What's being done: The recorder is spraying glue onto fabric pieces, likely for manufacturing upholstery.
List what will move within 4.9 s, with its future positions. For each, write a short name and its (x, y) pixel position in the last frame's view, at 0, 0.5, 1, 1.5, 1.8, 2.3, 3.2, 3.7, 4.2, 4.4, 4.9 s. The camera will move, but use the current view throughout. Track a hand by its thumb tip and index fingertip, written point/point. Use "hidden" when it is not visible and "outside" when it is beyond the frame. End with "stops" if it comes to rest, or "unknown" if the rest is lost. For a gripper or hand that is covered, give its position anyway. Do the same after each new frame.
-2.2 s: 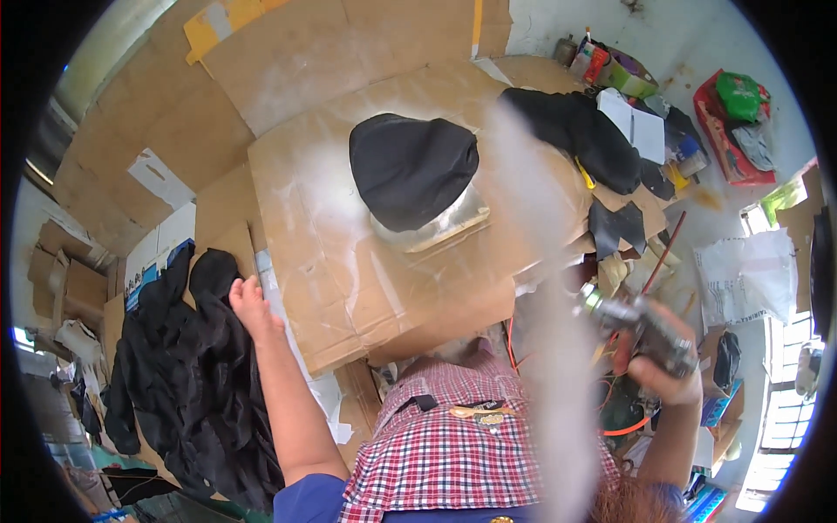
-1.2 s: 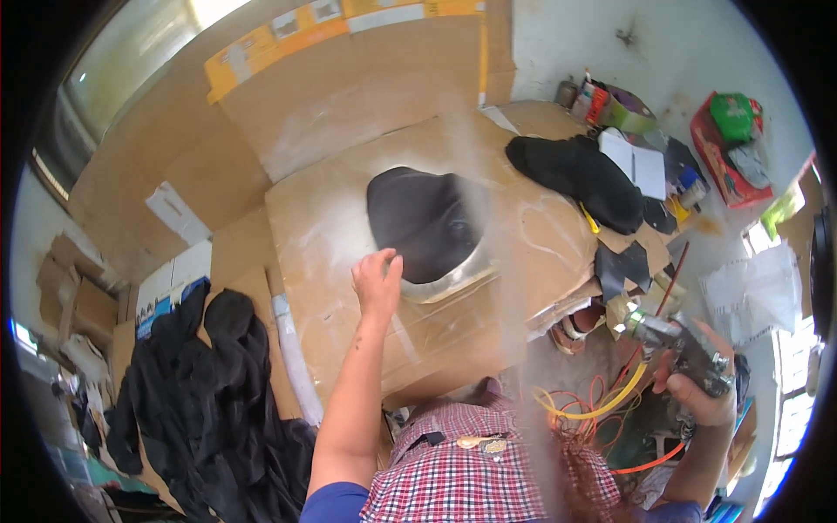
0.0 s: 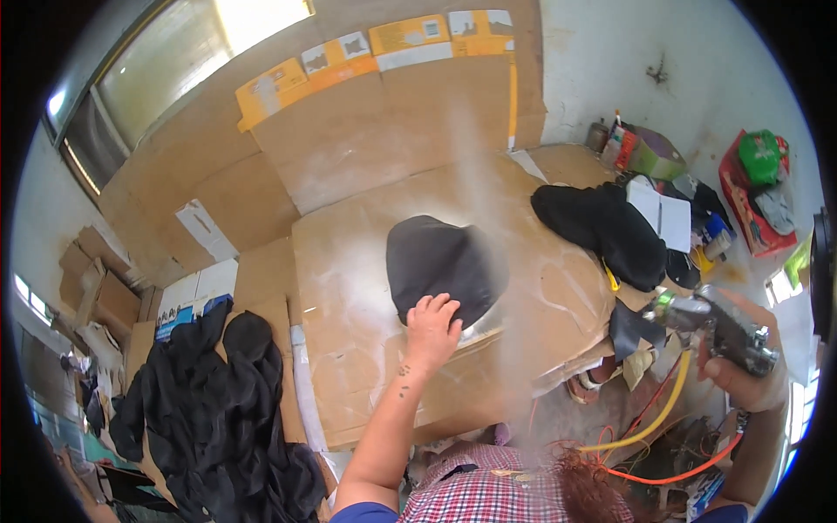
metal spray gun with hoses: (717, 327) (709, 323) (617, 436) outside outside (679, 495) (732, 289) (672, 246) (562, 317) (521, 347) (535, 389)
black fabric piece: (442, 268) (442, 268) (442, 268) (442, 268) (442, 268) (442, 268) (439, 271) (429, 280) (304, 343) (234, 352) (252, 343)
left hand: (454, 322)/(452, 305) (356, 355)/(355, 349) (364, 362)/(363, 356) (366, 369)/(366, 363) (361, 376)/(361, 371) (363, 372)/(363, 367) (437, 317)/(435, 322) (419, 326)/(417, 324) (232, 335)/(234, 334) (185, 342)/(187, 338) (224, 374)/(226, 376)
right hand: (710, 378)/(709, 302) (681, 385)/(693, 292) (576, 492)/(626, 366) outside/(551, 521) outside/(659, 512) outside/(684, 464) (735, 332)/(720, 264) (683, 287)/(663, 228) (566, 356)/(553, 294) (519, 385)/(510, 320) (522, 426)/(529, 361)

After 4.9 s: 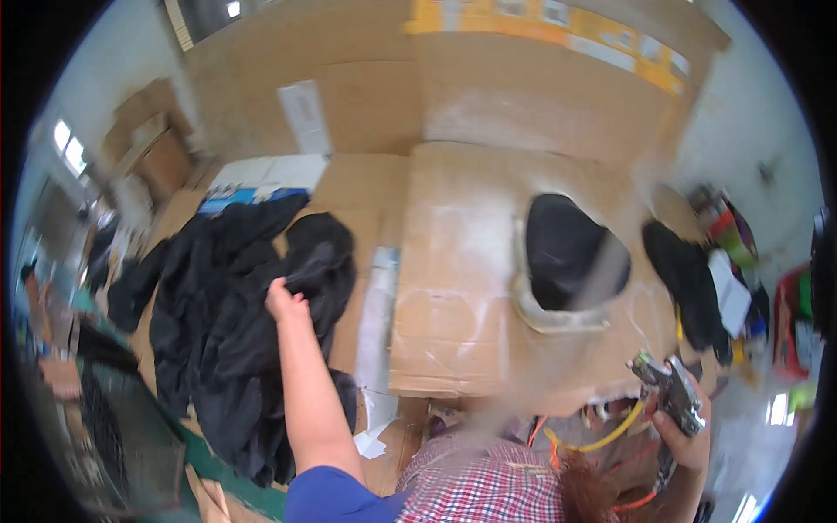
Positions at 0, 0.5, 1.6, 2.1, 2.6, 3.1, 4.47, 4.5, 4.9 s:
metal spray gun with hoses: (671, 390) (685, 485) (752, 407) (784, 317) (767, 319) (749, 411) (778, 359) (782, 348) (779, 329)
left hand: (277, 281)/(278, 283) (530, 282)/(536, 270) (495, 270)/(504, 257) (583, 304)/(584, 277) (472, 317)/(473, 312) (418, 335)/(415, 337) (479, 338)/(475, 333) (486, 338)/(483, 333) (489, 342)/(485, 335)
right hand: (657, 418)/(667, 366) (669, 504)/(689, 465) (744, 427)/(752, 392) (779, 343)/(777, 300) (757, 350)/(756, 301) (719, 456)/(746, 377) (766, 397)/(774, 347) (772, 383)/(776, 331) (776, 367)/(775, 320)

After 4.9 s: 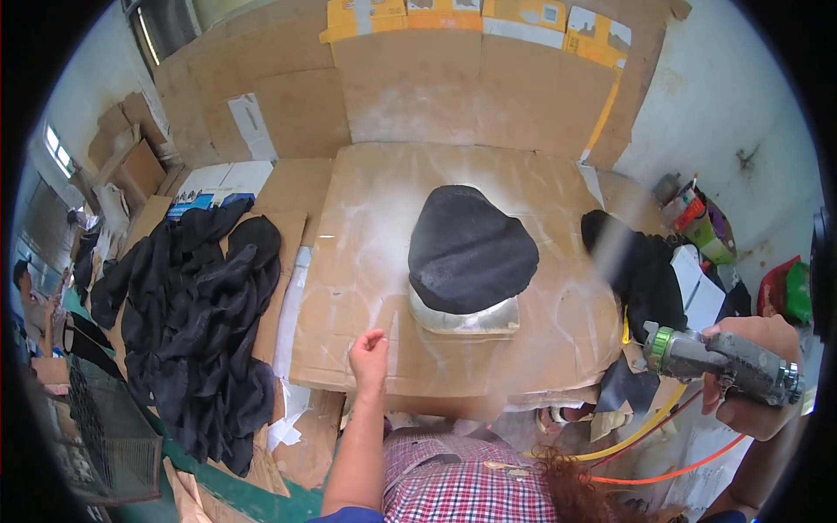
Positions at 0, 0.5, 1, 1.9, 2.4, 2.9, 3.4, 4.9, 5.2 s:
metal spray gun with hoses: (726, 361) (719, 440) (693, 402) (403, 382) (366, 387) (449, 415) (587, 504) (707, 414) (731, 358)
black fabric piece: (471, 250) (471, 250) (469, 261) (122, 355) (194, 396) (190, 402) (185, 390) hidden hidden
black fabric piece: hidden hidden hidden (430, 266) (430, 266) (430, 266) (465, 259) (476, 250) (475, 249)
left hand: (388, 337)/(385, 330) (406, 307)/(403, 304) (433, 284)/(429, 285) (100, 378)/(104, 368) (175, 442)/(180, 438) (180, 438)/(183, 438) (418, 295)/(424, 278) (442, 277)/(454, 255) (486, 306)/(495, 271)
right hand: (714, 422)/(717, 346) (699, 476)/(716, 414) (686, 440)/(695, 389) (405, 411)/(403, 391) (368, 423)/(360, 367) (443, 449)/(442, 397) outside/(605, 502) (692, 444)/(704, 398) (720, 390)/(728, 337)

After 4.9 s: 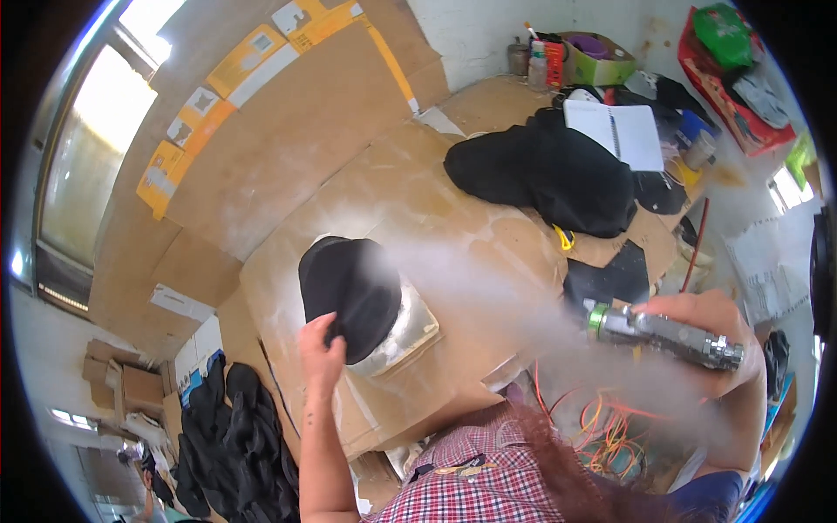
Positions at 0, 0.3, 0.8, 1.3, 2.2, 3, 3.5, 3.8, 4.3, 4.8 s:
metal spray gun with hoses: (664, 335) (644, 249) (422, 356) (264, 520) outside outside outside outside (478, 445) (522, 312)
left hand: (341, 338)/(335, 315) (392, 333)/(374, 302) (365, 357)/(344, 339) (332, 402)/(332, 397) (333, 408)/(331, 401) (339, 398)/(337, 393) (373, 339)/(376, 345) (384, 344)/(388, 348) (377, 353)/(383, 354) (351, 351)/(353, 351)
right hand: (660, 385)/(644, 318) (652, 309)/(616, 222) (450, 433)/(395, 320) outside/(247, 473) outside outside outside/(658, 469) outside/(465, 471) outside/(498, 316) (524, 408)/(520, 239)

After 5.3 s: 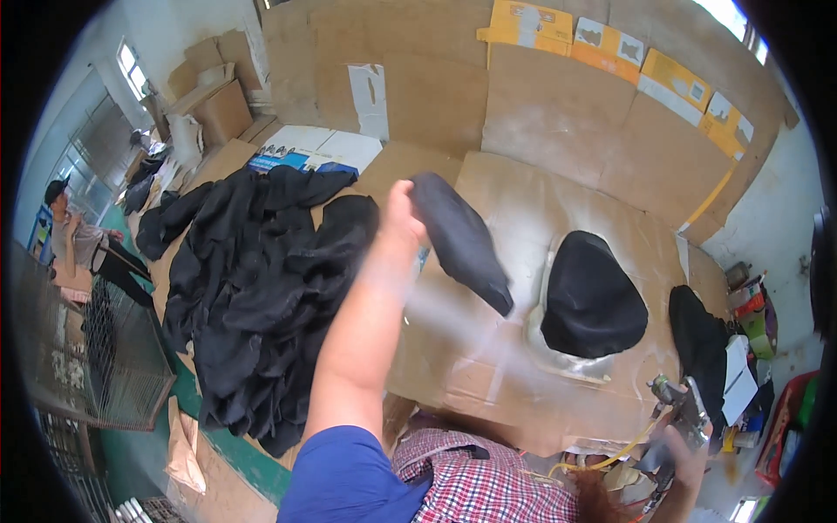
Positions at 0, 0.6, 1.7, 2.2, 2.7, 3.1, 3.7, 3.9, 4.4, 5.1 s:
metal spray gun with hoses: (683, 409) (623, 397) outside (706, 510) (763, 441) (771, 415) (696, 495) outside hidden hidden
black fabric piece: (462, 242) (334, 239) stops
black fabric piece: (591, 297) (591, 297) (585, 294) (571, 289) (593, 298) stops
left hand: (409, 180)/(420, 178) (285, 237)/(289, 239) (537, 297)/(550, 292) (510, 300)/(525, 287) (559, 337)/(566, 319) (577, 355)/(585, 336) (443, 338)/(447, 333) (430, 339)/(432, 337) (432, 343)/(435, 337) (519, 354)/(519, 348)
right hand: (668, 429)/(682, 391) (604, 419)/(628, 379) outside outside/(713, 495) (749, 468)/(764, 429) (760, 440)/(770, 395) outside/(702, 458) outside/(644, 501) outside/(715, 518) (733, 511)/(766, 457)

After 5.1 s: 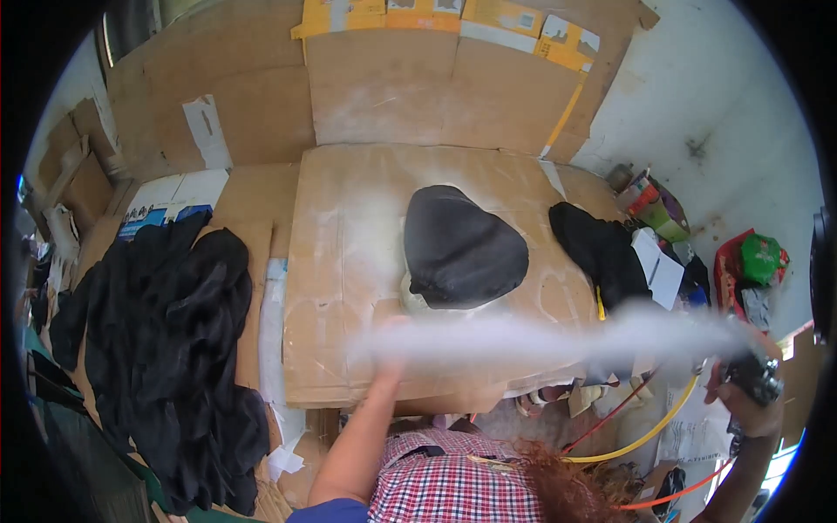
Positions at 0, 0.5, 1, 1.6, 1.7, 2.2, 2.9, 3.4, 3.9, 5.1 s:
metal spray gun with hoses: (745, 366) (729, 271) (730, 330) (670, 365) (621, 356) (492, 361) (529, 392) (599, 503) (590, 522) (681, 411)
black fabric piece: (463, 248) (464, 249) (471, 250) (427, 283) (377, 288) (88, 329) (137, 383) (137, 383) (137, 383) hidden
left hand: (408, 326)/(407, 320) (459, 309)/(458, 315) (465, 308)/(462, 315) (351, 282)/(357, 275) (300, 263)/(312, 255) (90, 349)/(92, 332) (129, 420)/(133, 423) (428, 289)/(438, 273) (408, 251)/(418, 236) (428, 261)/(425, 255)
right hand: (718, 398)/(729, 330) (720, 325)/(714, 258) (713, 356)/(713, 293) (643, 381)/(636, 333) (614, 385)/(610, 340) (487, 397)/(483, 342) (520, 430)/(529, 370) (583, 522)/(609, 477) outside/(592, 501) (671, 438)/(681, 398)

